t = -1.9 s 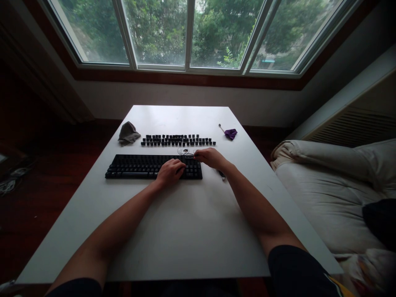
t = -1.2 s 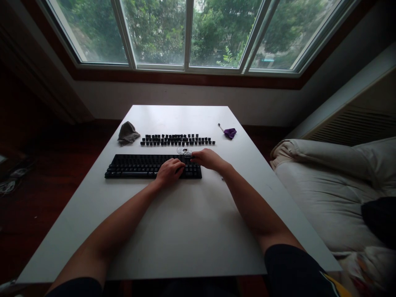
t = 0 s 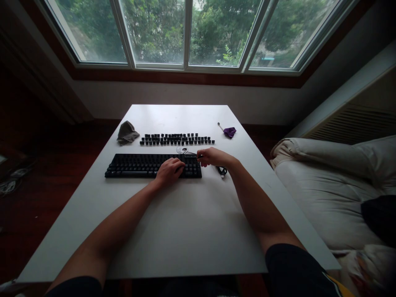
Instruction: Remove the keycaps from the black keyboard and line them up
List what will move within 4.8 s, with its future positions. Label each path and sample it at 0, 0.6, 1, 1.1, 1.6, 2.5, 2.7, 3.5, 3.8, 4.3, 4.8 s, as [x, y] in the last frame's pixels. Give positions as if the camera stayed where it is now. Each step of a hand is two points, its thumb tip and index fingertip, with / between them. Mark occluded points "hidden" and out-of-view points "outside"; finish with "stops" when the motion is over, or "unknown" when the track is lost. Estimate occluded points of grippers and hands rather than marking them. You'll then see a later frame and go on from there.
wire keycap puller: [199, 157] [199, 158] [199, 158] [199, 157] [197, 157] [200, 154] [206, 148] [190, 150] [193, 149] [185, 152] [223, 145]
long black keycap: hidden hidden hidden hidden hidden [199, 161] [201, 158] hidden hidden [184, 156] [219, 145]
right hand: [199, 162]/[199, 162] [200, 161]/[197, 162] [201, 160]/[197, 161] [201, 160]/[197, 162] [199, 162]/[196, 163] [200, 158]/[197, 160] [203, 153]/[200, 155] [188, 154]/[185, 153] [193, 149]/[189, 150] [187, 155]/[188, 155] [221, 145]/[223, 146]

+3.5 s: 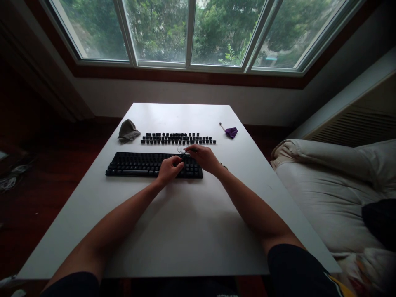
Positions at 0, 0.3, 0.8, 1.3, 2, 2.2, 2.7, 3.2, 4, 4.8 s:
wire keycap puller: [191, 149] [194, 148] [186, 152] [224, 145] [224, 143] [223, 143] [223, 143] [225, 143] [196, 153] [193, 159]
long black keycap: hidden hidden [185, 155] [220, 145] stops
right hand: [189, 153]/[186, 153] [194, 148]/[191, 149] [188, 155]/[189, 154] [223, 145]/[224, 146] [220, 144]/[223, 144] [219, 144]/[223, 144] [219, 144]/[223, 144] [221, 142]/[224, 144] [194, 154]/[194, 153] [192, 161]/[191, 159]

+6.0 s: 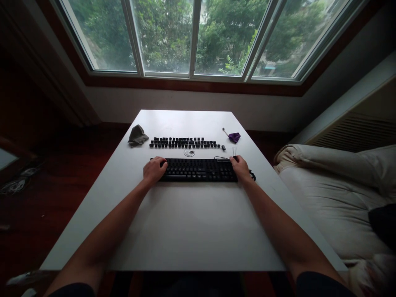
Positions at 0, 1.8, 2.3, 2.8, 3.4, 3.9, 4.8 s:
left hand: [165, 163]/[166, 163] [147, 158]/[153, 157] [148, 161]/[153, 160] [152, 165]/[155, 164] [150, 163]/[153, 161] [152, 162]/[154, 161] [151, 158]/[153, 158]

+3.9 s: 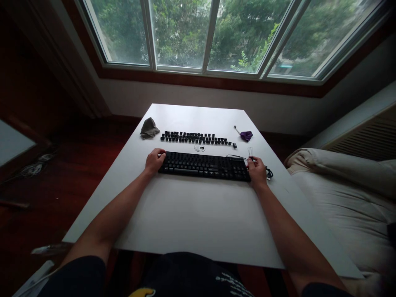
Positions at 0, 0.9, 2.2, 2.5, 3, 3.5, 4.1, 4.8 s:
wire keycap puller: [252, 158] [248, 153] [176, 144] [171, 147] [176, 144] [174, 147] [171, 147] [168, 150]
right hand: [249, 158]/[250, 157] [248, 158]/[251, 155] [174, 146]/[174, 148] [169, 148]/[170, 149] [175, 149]/[174, 143] [175, 149]/[172, 145] [172, 147]/[170, 150] [167, 152]/[167, 152]

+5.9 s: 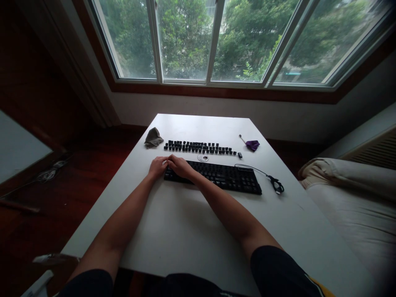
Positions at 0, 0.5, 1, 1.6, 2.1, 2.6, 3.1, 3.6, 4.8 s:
wire keycap puller: [170, 160] [172, 158] [176, 156] [168, 160] [169, 160] [166, 164] [169, 162] [177, 157] [178, 159]
right hand: [169, 162]/[168, 162] [171, 158]/[169, 160] [175, 156]/[174, 159] [167, 163]/[167, 163] [167, 163]/[168, 162] [166, 166]/[167, 164] [168, 166]/[170, 164] [177, 157]/[176, 156] [178, 159]/[178, 158]

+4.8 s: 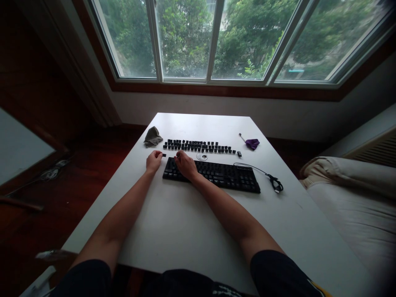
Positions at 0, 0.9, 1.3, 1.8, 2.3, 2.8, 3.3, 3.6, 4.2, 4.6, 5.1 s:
wire keycap puller: [177, 158] [177, 157] [177, 157] [185, 151] [179, 152] [178, 152] [176, 154] [175, 156] [171, 159] [173, 157] [179, 154]
left hand: [162, 154]/[162, 154] [163, 148]/[163, 149] [162, 148]/[162, 148] [160, 151]/[161, 149] [169, 159]/[170, 158] [169, 160]/[171, 158] [169, 159]/[171, 158] [170, 160]/[171, 158] [169, 160]/[171, 158] [171, 162]/[174, 162] [174, 165]/[177, 164]
right hand: [176, 157]/[177, 156] [177, 157]/[177, 156] [177, 157]/[177, 156] [182, 151]/[182, 152] [179, 152]/[177, 147] [176, 152]/[176, 153] [174, 156]/[177, 159] [174, 157]/[176, 161] [171, 164]/[172, 165] [173, 163]/[174, 164] [178, 157]/[180, 160]

